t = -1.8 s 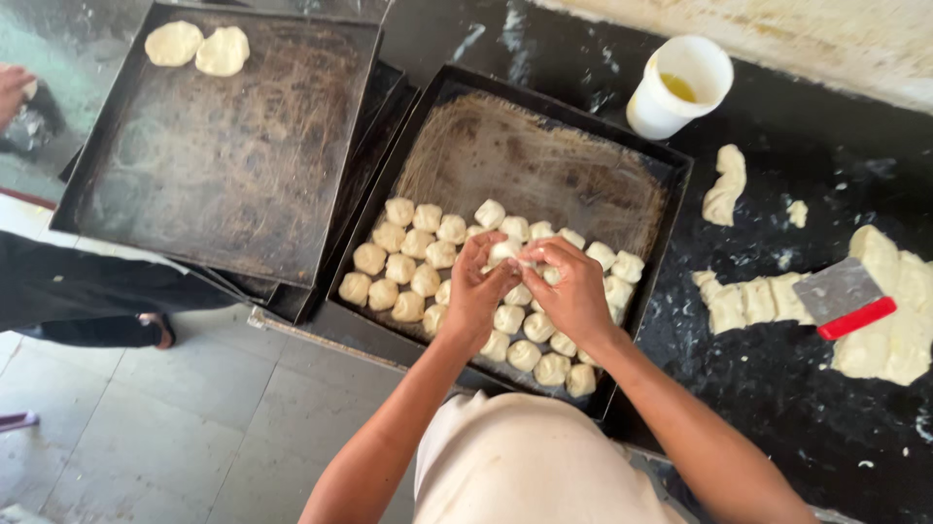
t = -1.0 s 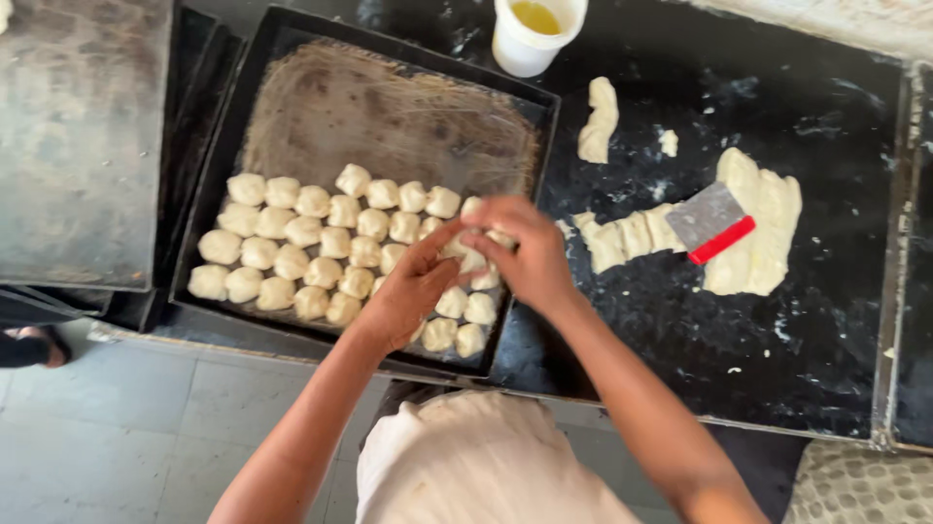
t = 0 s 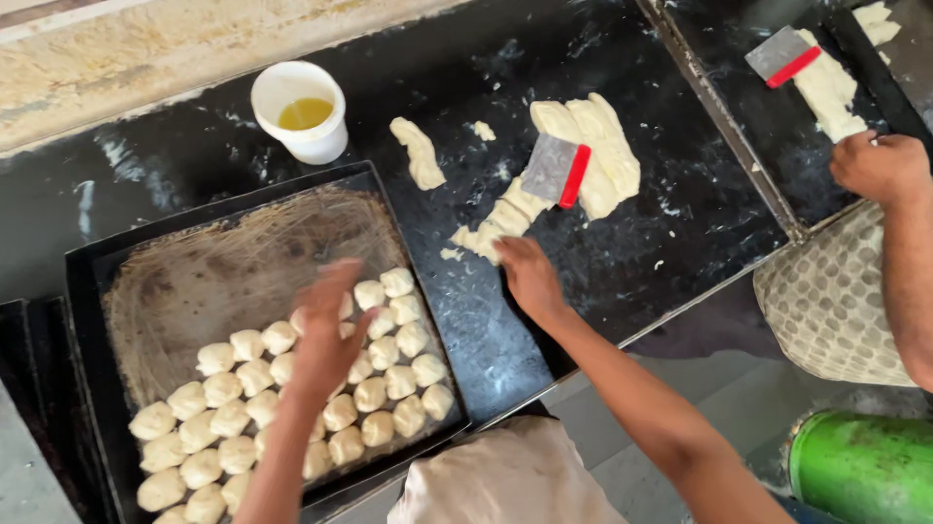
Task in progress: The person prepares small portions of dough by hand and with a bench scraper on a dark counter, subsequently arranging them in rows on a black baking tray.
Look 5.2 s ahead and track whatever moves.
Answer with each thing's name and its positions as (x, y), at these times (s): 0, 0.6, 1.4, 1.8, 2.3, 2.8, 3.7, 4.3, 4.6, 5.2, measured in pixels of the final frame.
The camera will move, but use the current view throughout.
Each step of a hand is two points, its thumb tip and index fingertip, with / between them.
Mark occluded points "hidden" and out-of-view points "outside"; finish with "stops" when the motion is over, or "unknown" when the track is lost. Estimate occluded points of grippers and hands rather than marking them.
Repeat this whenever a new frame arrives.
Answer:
small dough ball: (488, 245) (485, 226) (493, 229) (437, 236) (442, 287) (351, 367) (140, 388) stops
small dough ball: hidden hidden hidden (501, 220) (501, 220) (501, 220) (501, 220) (476, 194) (393, 251) (461, 263)
left hand: (382, 311)/(356, 264) (470, 245)/(462, 218) (481, 249)/(477, 222) (450, 250)/(441, 240) (427, 291)/(406, 271) (361, 391)/(346, 343) (291, 317)/(240, 280) (469, 196)/(468, 191) (403, 250)/(394, 232) (472, 270)/(470, 245)
right hand: (507, 258)/(498, 239) (508, 244)/(500, 217) (502, 241)/(492, 203) (518, 279)/(515, 275) (464, 303)/(453, 283) (331, 372)/(305, 333) (462, 272)/(467, 237) (554, 223)/(546, 216) (443, 257)/(429, 249) (489, 259)/(476, 247)

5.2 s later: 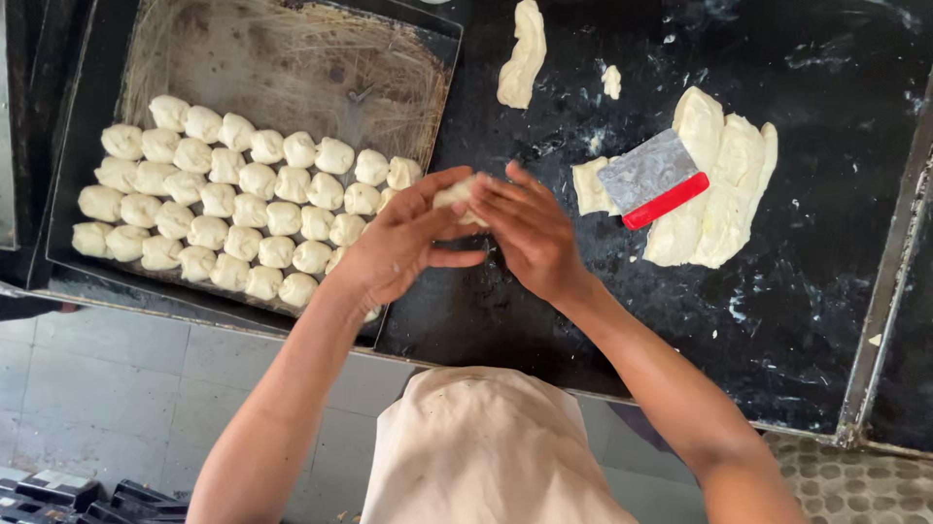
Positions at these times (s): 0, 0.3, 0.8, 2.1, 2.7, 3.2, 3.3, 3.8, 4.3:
small dough ball: (461, 196) (452, 212) (381, 210) hidden (107, 120) stops
small dough ball: (592, 186) (592, 186) (592, 186) (592, 186) (501, 182) (456, 200) (446, 212) (410, 231) (330, 235)
left hand: (457, 209)/(478, 185) (451, 232)/(448, 212) (372, 215)/(372, 191) (165, 131)/(150, 101) (489, 182)/(504, 157) (439, 222)/(454, 186) (424, 229)/(454, 198) (389, 256)/(381, 211) (283, 244)/(313, 208)
right hand: (479, 211)/(465, 189) (470, 223)/(468, 197) (400, 212)/(392, 201) (532, 246)/(524, 216) (519, 210)/(505, 176) (453, 259)/(450, 228) (455, 253)/(434, 229) (392, 242)/(404, 227) (296, 270)/(271, 252)

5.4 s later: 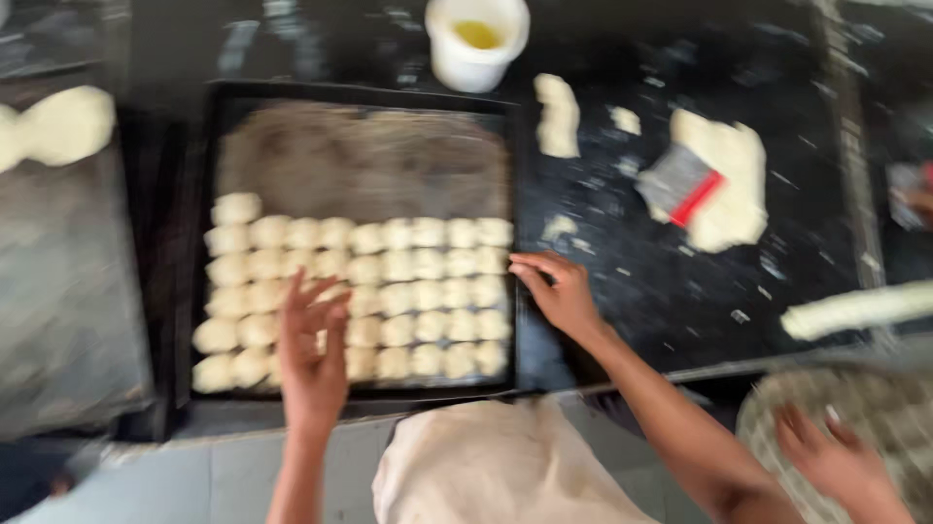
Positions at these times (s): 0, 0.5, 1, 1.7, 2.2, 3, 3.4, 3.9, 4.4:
bench scraper with red handle: (679, 185) (660, 196) (731, 161) stops
small dough ball: hidden (641, 223) (646, 199) (617, 251) (606, 263) (551, 290) (493, 288) (401, 268) (295, 243)
left hand: (337, 313)/(308, 275) (536, 320)/(538, 287) (580, 343)/(576, 312) (614, 265)/(615, 228) (615, 270)/(625, 237) (558, 293)/(554, 280) (498, 305)/(477, 264) (400, 277)/(405, 246) (217, 278)/(151, 257)
right hand: (518, 269)/(513, 256) (665, 221)/(654, 191) (660, 207)/(648, 186) (663, 262)/(662, 231) (634, 272)/(644, 258) (585, 303)/(572, 264) (528, 313)/(526, 306) (423, 303)/(411, 292) (315, 260)/(283, 234)

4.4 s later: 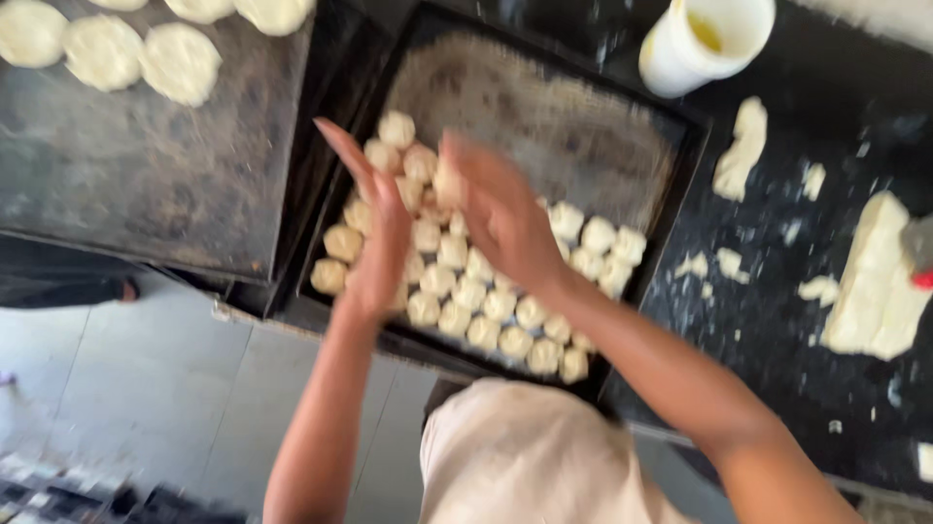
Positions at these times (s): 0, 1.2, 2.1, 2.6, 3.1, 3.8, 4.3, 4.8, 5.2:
bench scraper with red handle: (918, 250) (918, 250) (918, 250) (918, 250) (918, 250) (739, 283) (832, 251) (876, 277) outside
small dough ball: (446, 180) (411, 124) stops
long dough strip: (863, 271) (863, 271) (826, 363) (797, 297) (810, 290) (793, 303) (777, 300) (824, 302) (824, 302)
small dough ball: hidden hidden hidden hidden hidden hidden (703, 315) (700, 329) (781, 377)
small lump of dough scraps: hidden (687, 273) (776, 218) stops
left hand: (377, 192)/(323, 148) (698, 265)/(712, 241) (779, 371)/(767, 344) (712, 307)/(705, 282) (682, 321)/(674, 283) (659, 308)/(650, 289) (653, 307)/(645, 284) (656, 314)/(646, 290) (698, 343)/(701, 327)
right hand: (461, 206)/(445, 171) (671, 274)/(670, 256) (855, 375)/(878, 333) (817, 337)/(816, 293) (899, 266)/outside (740, 274)/(769, 254) (805, 265)/(837, 241) (878, 259)/(902, 248) outside

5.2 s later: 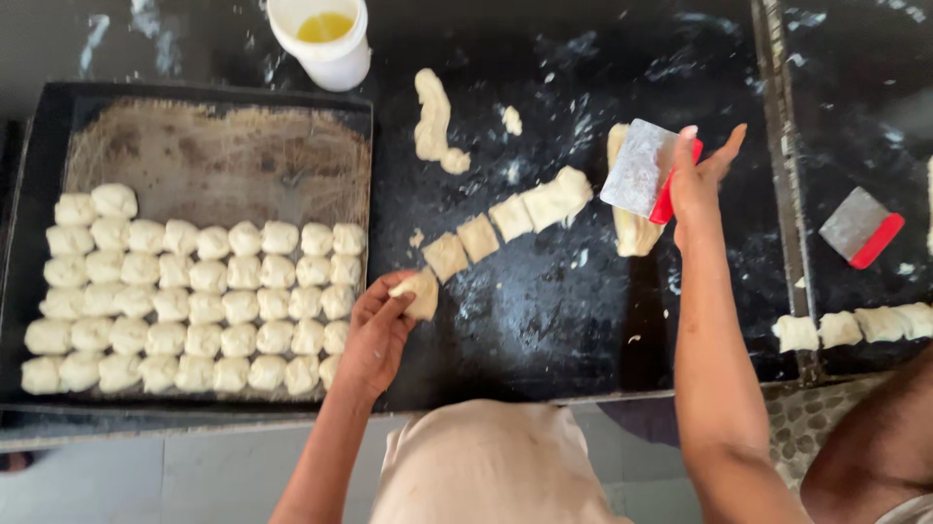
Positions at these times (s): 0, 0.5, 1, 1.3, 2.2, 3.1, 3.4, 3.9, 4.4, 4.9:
bench scraper with red handle: (650, 172) (584, 177) stops
small dough ball: (417, 294) (335, 264) (373, 279) (396, 279) (234, 293) (143, 212) (122, 208) (80, 199) stops
small dough ball: (445, 256) (445, 256) (445, 256) (445, 256) (445, 256) (445, 256) (440, 241) (371, 254) (385, 256) (362, 256)
left hand: (405, 291)/(414, 275) (346, 278)/(342, 250) (376, 275)/(392, 246) (414, 294)/(407, 265) (259, 292)/(274, 252) (149, 212)/(142, 188) (203, 206)/(184, 171) (352, 269)/(361, 242) (354, 271)/(375, 243) (355, 258)/(370, 228)
right hand: (656, 139)/(690, 122) (377, 260)/(370, 241) (397, 293)/(384, 262) (412, 268)/(406, 247) (285, 318)/(263, 303) (231, 235)/(201, 217) (441, 272)/(430, 245) (380, 259)/(379, 222) (392, 259)/(380, 227) (381, 269)/(365, 254)

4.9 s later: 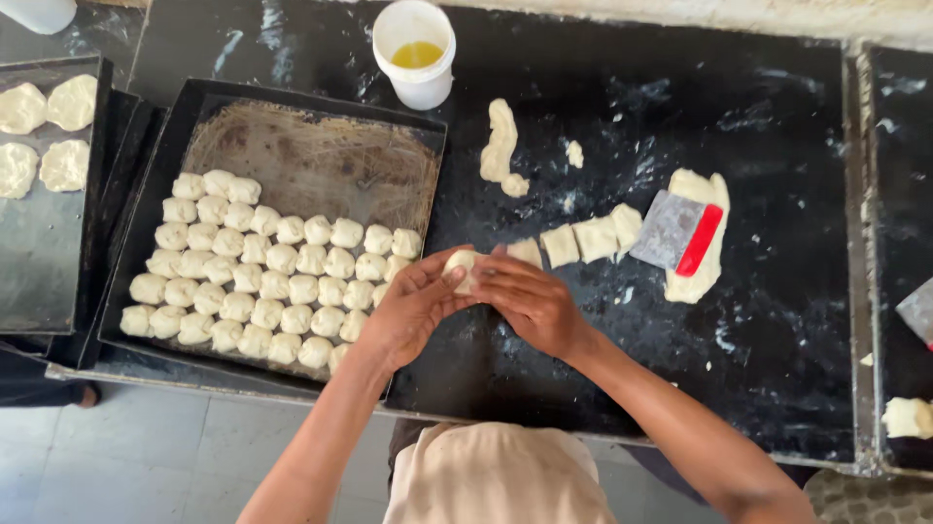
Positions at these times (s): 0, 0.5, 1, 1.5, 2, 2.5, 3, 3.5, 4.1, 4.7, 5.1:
small dough ball: (464, 271) (440, 248) (439, 277) (365, 283) (269, 169) (275, 195) stops
small dough ball: (523, 253) (523, 253) (523, 253) (523, 253) (523, 253) (522, 251) (436, 236) (442, 253) (420, 249) (318, 263) (278, 175)
left hand: (457, 272)/(473, 249) (436, 251)/(435, 238) (435, 278)/(425, 265) (342, 301)/(358, 258) (168, 198)/(161, 175) (359, 231)/(359, 207) (427, 250)/(437, 217) (437, 268)/(437, 229) (423, 268)/(422, 244) (325, 271)/(346, 251) (209, 228)/(221, 218)
right hand: (480, 285)/(472, 269) (471, 334)/(481, 321) (446, 285)/(444, 266) (347, 284)/(341, 252) (250, 164)/(230, 143) (519, 292)/(516, 270) (464, 279)/(450, 253) (453, 278)/(449, 255) (488, 308)/(493, 264) (338, 287)/(317, 266) (292, 181)/(289, 166)

